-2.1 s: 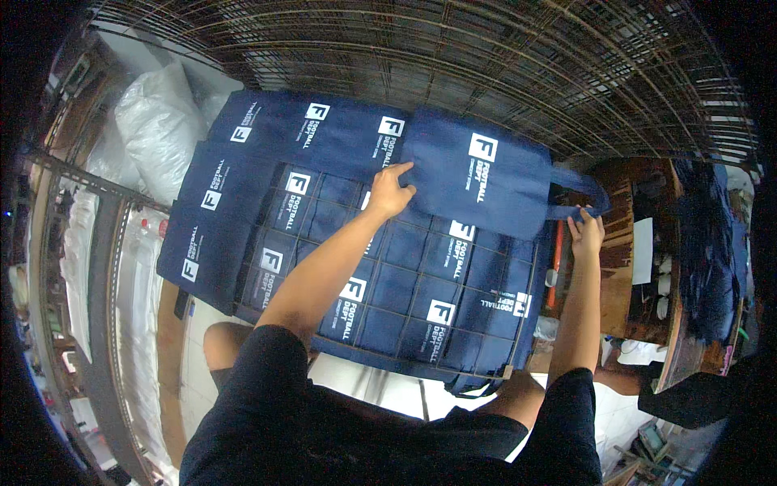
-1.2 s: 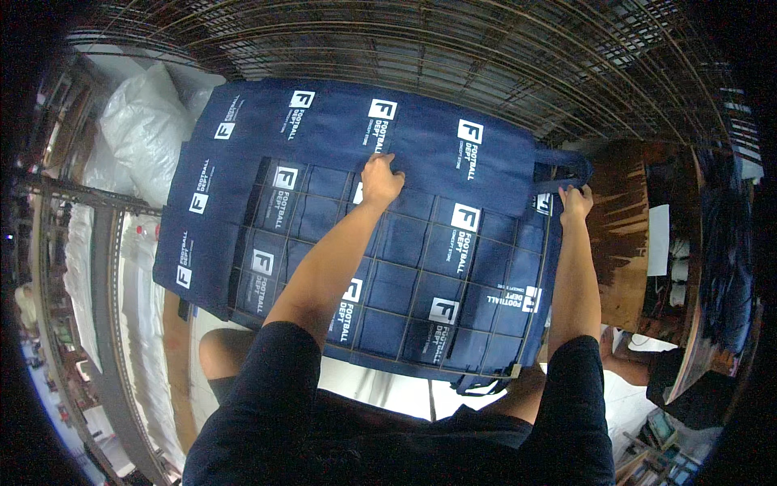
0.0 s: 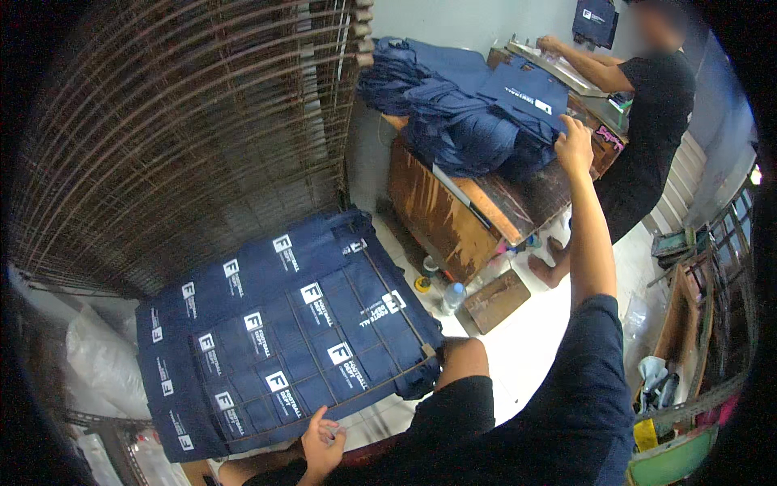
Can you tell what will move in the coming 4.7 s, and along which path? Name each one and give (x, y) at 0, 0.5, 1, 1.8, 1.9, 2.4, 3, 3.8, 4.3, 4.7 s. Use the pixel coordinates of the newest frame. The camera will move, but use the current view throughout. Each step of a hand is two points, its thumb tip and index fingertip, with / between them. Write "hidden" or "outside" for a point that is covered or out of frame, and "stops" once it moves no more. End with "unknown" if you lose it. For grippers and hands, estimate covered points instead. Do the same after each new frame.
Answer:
navy tote bag with white logo: (524, 97) (536, 106) (504, 155) (260, 370) (267, 380) (243, 410) (194, 346) (203, 354) stops
left hand: (344, 432)/(324, 409) (350, 433)/(333, 413) (339, 329)/(438, 303) (189, 396)/(182, 359) (199, 408)/(188, 375) (201, 429)/(186, 403) (183, 386)/(175, 384) (193, 392)/(184, 392) (192, 392)/(183, 393) (189, 394)/(178, 397)
right hand: (562, 138)/(561, 118) (579, 90)/(577, 83) (637, 57)/(622, 32) (454, 340)/(427, 348) (418, 351)/(406, 355) (363, 362)/(358, 344) (268, 310)/(271, 298) (277, 323)/(282, 313) (277, 327)/(287, 311) (284, 328)/(300, 310)

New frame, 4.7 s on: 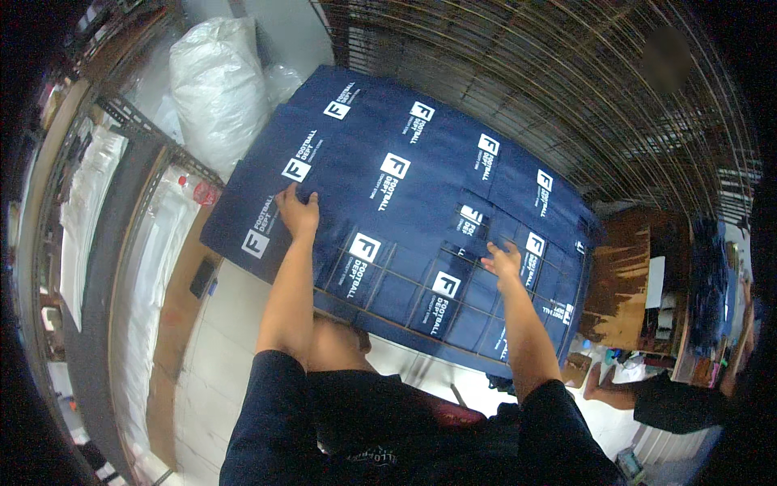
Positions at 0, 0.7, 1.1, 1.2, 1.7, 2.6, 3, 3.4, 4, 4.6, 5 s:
navy tote bag with white logo: hidden (737, 317) (733, 313) (732, 310) (727, 303) (706, 402) (669, 417) (542, 394) (506, 233) (470, 220) (466, 220)
left hand: (312, 195)/(294, 186) (403, 287)/(391, 253) (409, 374)/(399, 359) (407, 380)/(395, 366) (437, 382)/(423, 367) (649, 379)/(659, 413) (627, 391)/(636, 354) (505, 374)/(513, 330) (424, 237)/(420, 208) (397, 224)/(387, 207) (395, 226)/(384, 211)
right hand: (489, 243)/(505, 241) (677, 356)/(677, 357) (721, 324)/(725, 322) (717, 316)/(721, 317) (708, 312)/(709, 309) unknown

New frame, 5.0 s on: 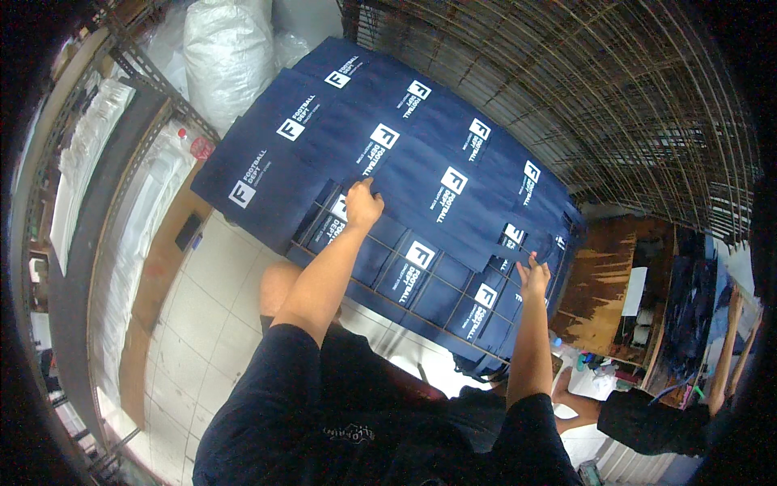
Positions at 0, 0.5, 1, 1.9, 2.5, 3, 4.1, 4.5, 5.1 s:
navy tote bag with white logo: (730, 355) (730, 355) (730, 355) (730, 355) hidden outside (525, 246) (512, 243) (511, 242)
left hand: (378, 193)/(370, 179) (375, 194)/(366, 179) (374, 193)/(361, 173) (393, 302)/(384, 278) (572, 385)/(566, 374) (535, 390)/(541, 401) (451, 239)/(450, 214) (437, 240)/(434, 221) (435, 239)/(431, 221)
right hand: (530, 257)/(538, 259) (527, 259)/(537, 262) (523, 265)/(536, 272) (686, 356)/(700, 357) (694, 444)/(699, 430) outside/(635, 475) (533, 300)/(550, 284) (521, 298)/(536, 284) (518, 298)/(535, 283)

